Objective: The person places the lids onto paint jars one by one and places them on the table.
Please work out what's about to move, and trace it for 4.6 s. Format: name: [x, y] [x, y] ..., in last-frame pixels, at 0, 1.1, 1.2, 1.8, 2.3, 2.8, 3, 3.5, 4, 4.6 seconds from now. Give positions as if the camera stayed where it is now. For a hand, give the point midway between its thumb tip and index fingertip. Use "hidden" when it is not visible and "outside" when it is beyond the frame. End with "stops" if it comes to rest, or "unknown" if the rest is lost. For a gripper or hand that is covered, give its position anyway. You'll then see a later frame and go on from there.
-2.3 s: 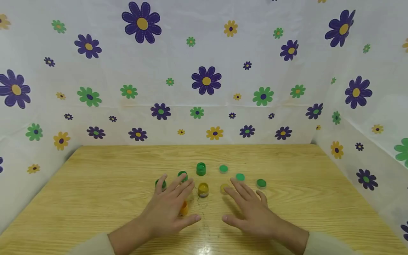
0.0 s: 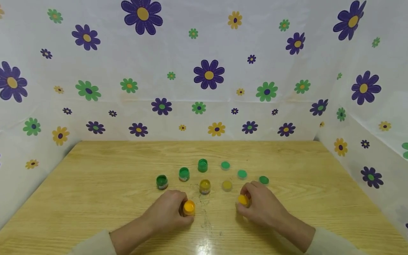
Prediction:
orange-yellow paint jar: [189, 208] [204, 208] [205, 208] [206, 208] [212, 212] stops
orange-yellow jar lid: [243, 200] [231, 201] [229, 202] [222, 200] [221, 198] [219, 199] [218, 202] [217, 202] [215, 204] [214, 206]
left hand: [184, 207] [199, 209] [199, 209] [201, 209] [204, 212] [204, 211] [205, 210] stops
right hand: [231, 196] [220, 198] [219, 198] [213, 198] [210, 195] [209, 195] [209, 198] [208, 199] [205, 201] [205, 202]

